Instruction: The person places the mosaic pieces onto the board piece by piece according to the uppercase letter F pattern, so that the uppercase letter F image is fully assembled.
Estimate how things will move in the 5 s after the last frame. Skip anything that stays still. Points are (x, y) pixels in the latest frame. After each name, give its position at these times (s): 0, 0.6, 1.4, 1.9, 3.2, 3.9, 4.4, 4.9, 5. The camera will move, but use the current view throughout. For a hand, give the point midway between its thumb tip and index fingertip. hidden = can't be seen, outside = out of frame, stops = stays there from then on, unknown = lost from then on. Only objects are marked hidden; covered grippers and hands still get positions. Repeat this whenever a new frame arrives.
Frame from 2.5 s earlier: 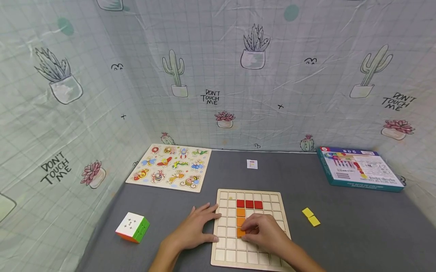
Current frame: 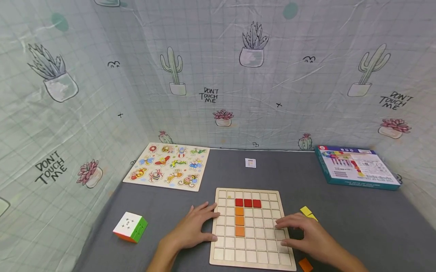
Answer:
orange square tile: (306, 265) (306, 265) (306, 266) (305, 264) (277, 231) (247, 238) (241, 243) stops
right hand: (276, 236) (300, 256) (304, 265) (304, 264) (274, 233) (245, 242) (239, 247) stops

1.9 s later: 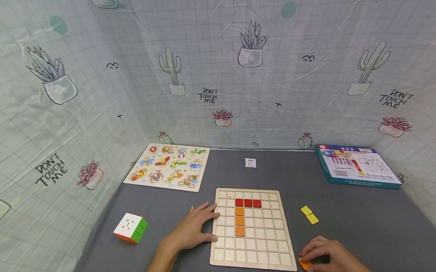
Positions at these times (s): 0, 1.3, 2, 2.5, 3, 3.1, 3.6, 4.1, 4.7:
orange square tile: (305, 264) (277, 231) (247, 239) (241, 244) stops
right hand: (305, 264) (274, 234) (245, 242) (239, 248) (238, 247) (238, 247) (238, 248) (239, 248) (241, 243)

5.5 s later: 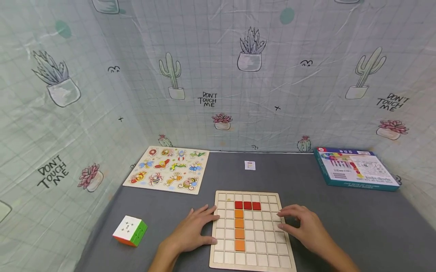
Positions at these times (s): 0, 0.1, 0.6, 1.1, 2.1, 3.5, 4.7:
yellow square tile: (305, 213) (305, 213) (305, 213) (305, 213) (298, 208) (256, 217) (248, 223)
right hand: (276, 222) (282, 221) (299, 216) (300, 215) (296, 211) (255, 220) (248, 226)

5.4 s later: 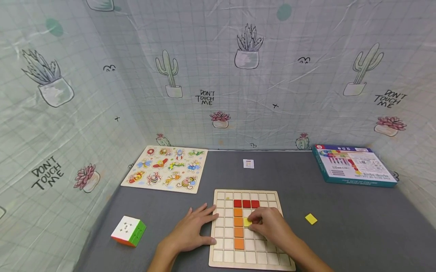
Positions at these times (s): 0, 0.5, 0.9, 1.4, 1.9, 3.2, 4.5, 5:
yellow square tile: (311, 218) (311, 218) (311, 218) (311, 218) (311, 218) (310, 218) (271, 218) (258, 222)
right hand: (247, 226) (247, 227) (248, 227) (261, 217) (290, 215) (308, 220) (269, 220) (257, 225)

